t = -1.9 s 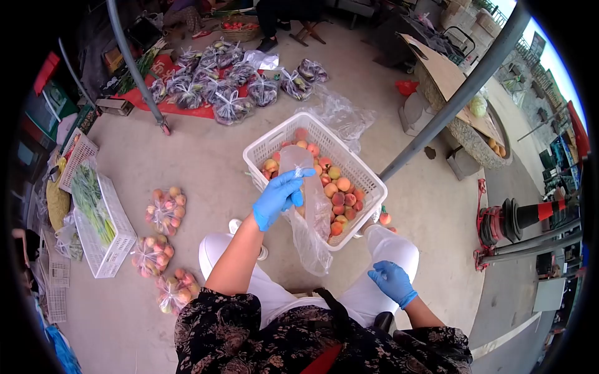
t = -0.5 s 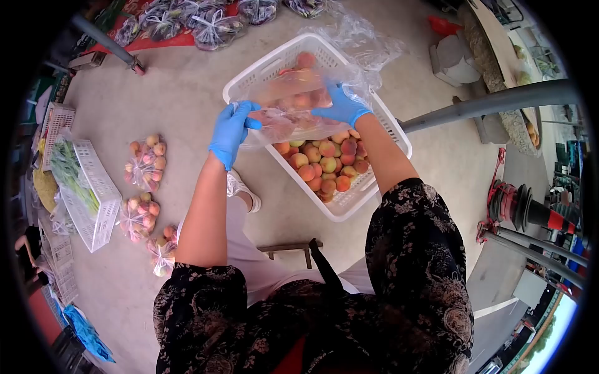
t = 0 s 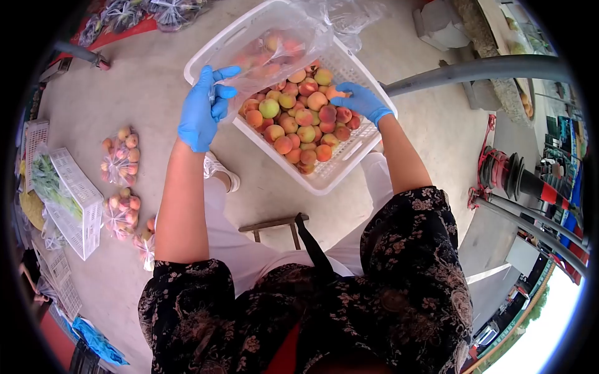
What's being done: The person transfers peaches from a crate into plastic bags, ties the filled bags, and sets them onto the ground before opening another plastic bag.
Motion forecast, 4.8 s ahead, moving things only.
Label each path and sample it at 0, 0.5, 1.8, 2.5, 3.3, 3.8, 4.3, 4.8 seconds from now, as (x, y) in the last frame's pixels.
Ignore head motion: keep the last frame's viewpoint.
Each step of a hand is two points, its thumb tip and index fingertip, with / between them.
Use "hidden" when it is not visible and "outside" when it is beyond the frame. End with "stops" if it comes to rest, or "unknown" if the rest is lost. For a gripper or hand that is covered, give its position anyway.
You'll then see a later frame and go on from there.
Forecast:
clear plastic bag: (276, 51) (276, 60) (251, 77) (252, 74) (265, 76) (250, 78) (246, 82) (245, 82)
pair of red peaches: hidden hidden hidden hidden hidden (282, 136) (262, 81) hidden
left hand: (207, 68)/(236, 71) (207, 72)/(232, 78) (219, 91)/(237, 99) (195, 80)/(207, 73) (209, 88)/(222, 84) (206, 98)/(219, 94) (205, 94)/(218, 86) (201, 99)/(216, 91)
right hand: (335, 103)/(339, 87) (335, 121)/(311, 106) (330, 88)/(299, 96) (285, 69)/(282, 75) (298, 119)/(309, 113) (278, 121)/(280, 139) (261, 61)/(254, 72) (279, 128)/(287, 124)

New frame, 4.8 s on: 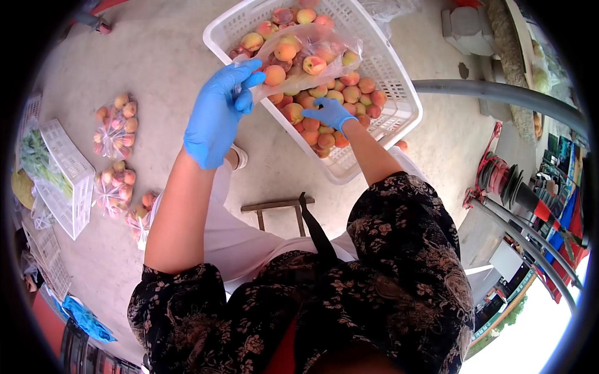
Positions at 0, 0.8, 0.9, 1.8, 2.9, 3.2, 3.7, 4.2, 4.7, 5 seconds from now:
clear plastic bag: (299, 58) (307, 60) (307, 58) (302, 57) (319, 45) (315, 53) (303, 63) (300, 63) (286, 50) (279, 57)
red and yellow peach: hidden (348, 72) (323, 46) hidden hidden hidden hidden hidden hidden hidden
pair of red-orange peaches: hidden hidden hidden hidden hidden hidden hidden (339, 124) (292, 52) (287, 59)
left hand: (243, 69)/(258, 62) (249, 70)/(262, 64) (250, 68)/(266, 66) (241, 61)/(258, 58) (266, 57)/(276, 57) (261, 65)/(273, 63) (255, 67)/(266, 67) (253, 71)/(265, 69) (239, 63)/(255, 57) (240, 63)/(257, 57)
right hand: (305, 110)/(311, 105) (360, 79)/(333, 73) (332, 56)/(314, 52) (326, 112)/(318, 106) (370, 88)/(367, 73) (371, 80)/(367, 67) (331, 93)/(332, 97) (343, 111)/(338, 112) (321, 30)/(283, 39) (311, 36)/(274, 47)

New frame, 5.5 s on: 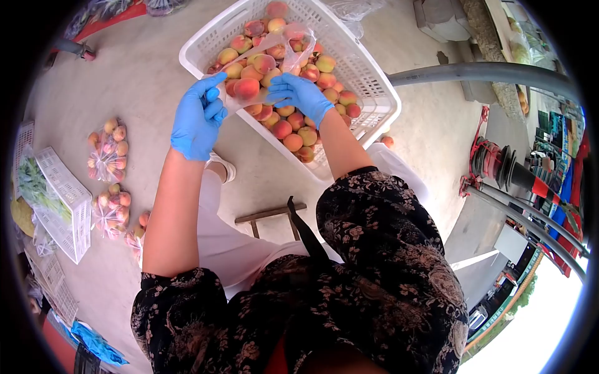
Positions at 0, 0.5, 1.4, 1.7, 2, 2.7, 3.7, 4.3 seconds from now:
clear plastic bag: (262, 67) (278, 59) (264, 63) (262, 54) (257, 56) (261, 62) (266, 62) (259, 57)
large yellow peach: hidden hidden hidden hidden (316, 68) (243, 75) (250, 74) (247, 69)
left hand: (213, 79)/(225, 74) (231, 78)/(240, 76) (212, 83)/(225, 78) (207, 82)/(221, 80) (208, 82)/(222, 80) (216, 89)/(227, 85) stops
right hand: (285, 75)/(274, 82) (322, 92)/(348, 95) (292, 52)/(296, 45) (306, 79)/(320, 58) (309, 71)/(326, 62) (322, 59)/(330, 54) (323, 71)/(330, 66) (300, 106)/(310, 102)

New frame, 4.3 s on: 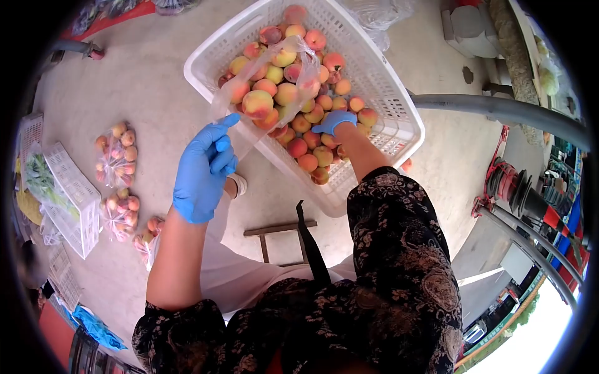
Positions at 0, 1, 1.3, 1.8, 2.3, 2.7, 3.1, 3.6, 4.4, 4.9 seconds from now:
clear plastic bag: (271, 89) (253, 100) (253, 104) (248, 108) (286, 129) (367, 169) (377, 178) (371, 158) (339, 139) (333, 136)
large yellow peach: (257, 104) (240, 118) (238, 124) (236, 125) hidden hidden hidden hidden hidden hidden
pair of yellow-pink peaches: hidden (310, 156) (312, 103) (268, 123) hidden hidden hidden hidden hidden hidden
left hand: (223, 128)/(237, 120) (215, 126)/(234, 118) (221, 131)/(237, 124) (218, 130)/(233, 124) (187, 121)/(214, 95) (315, 156)/(346, 126) (360, 170)/(361, 159) (363, 171)/(359, 173) (317, 136)/(326, 139) (302, 123)/(291, 123)
right hand: (318, 129)/(328, 124) (297, 144)/(304, 139) (322, 86)/(299, 87) (295, 54)/(316, 51) (415, 69)/(396, 72) (441, 130)/(431, 118) (406, 159)/(386, 146) (339, 183)/(333, 176) (375, 122)/(377, 128) (369, 146)/(376, 148)

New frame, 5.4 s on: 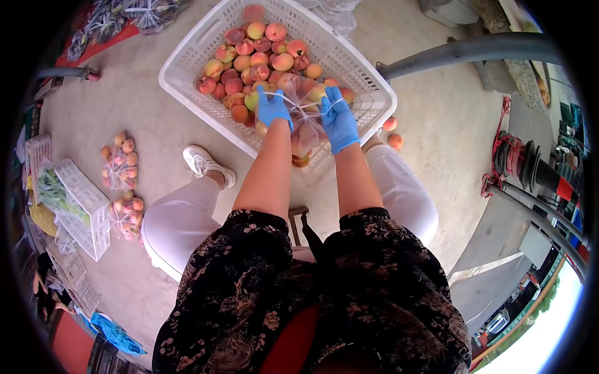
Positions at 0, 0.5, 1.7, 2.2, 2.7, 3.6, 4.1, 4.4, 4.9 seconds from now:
clear plastic bag: (303, 114) (302, 117) (302, 116) (296, 118) (282, 124) (98, 240) (141, 203) (146, 203) (144, 192)
white plastic crate of peaches: (278, 86) (278, 86) (278, 86) (278, 86) (278, 86) (259, 85) (251, 94) (253, 94) (250, 115)
green peach: (254, 100) (254, 100) (254, 100) (254, 100) (254, 100) (254, 100) (245, 103) (242, 105) (227, 113)
left hand: (278, 98)/(265, 89) (276, 98)/(280, 91) (288, 111)/(289, 116) (253, 112)/(256, 107) (294, 108)/(301, 115) (66, 238)/(67, 226) (119, 208)/(122, 205) (135, 210)/(137, 210) (88, 221)/(90, 206)
right hand: (337, 101)/(334, 90) (326, 100)/(321, 94) (313, 110)/(318, 115) (327, 109)/(324, 112) (319, 145)/(317, 128) (258, 180)/(263, 171) (256, 185)/(260, 173) (285, 196)/(289, 188) (240, 211)/(243, 206)

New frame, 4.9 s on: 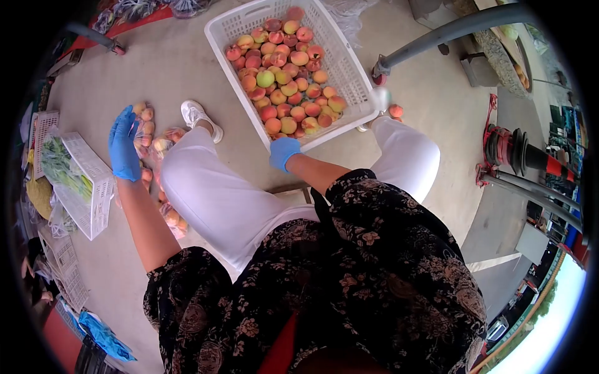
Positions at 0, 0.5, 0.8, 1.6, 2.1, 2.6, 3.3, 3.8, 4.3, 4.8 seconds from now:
green peach: (265, 79) (268, 75) (268, 75) (268, 75) (268, 75) (268, 75) (268, 75) (268, 75) (277, 80) hidden
left hand: (126, 121)/(132, 112) (227, 42)/(232, 38) (217, 36)/(222, 33) (201, 34)/(209, 30) (207, 35)/(211, 31) (204, 35)/(210, 30) (208, 35)/(216, 31) (203, 36)/(211, 33) stops
right hand: (273, 155)/(276, 153) (309, 117)/(314, 116) (287, 82)/(293, 60) (316, 85)/(325, 80) (320, 89)/(331, 87) (274, 115)/(286, 103) (298, 84)/(293, 99) (264, 86)/(276, 74) (265, 88)/(273, 78) (266, 89)/(261, 80)

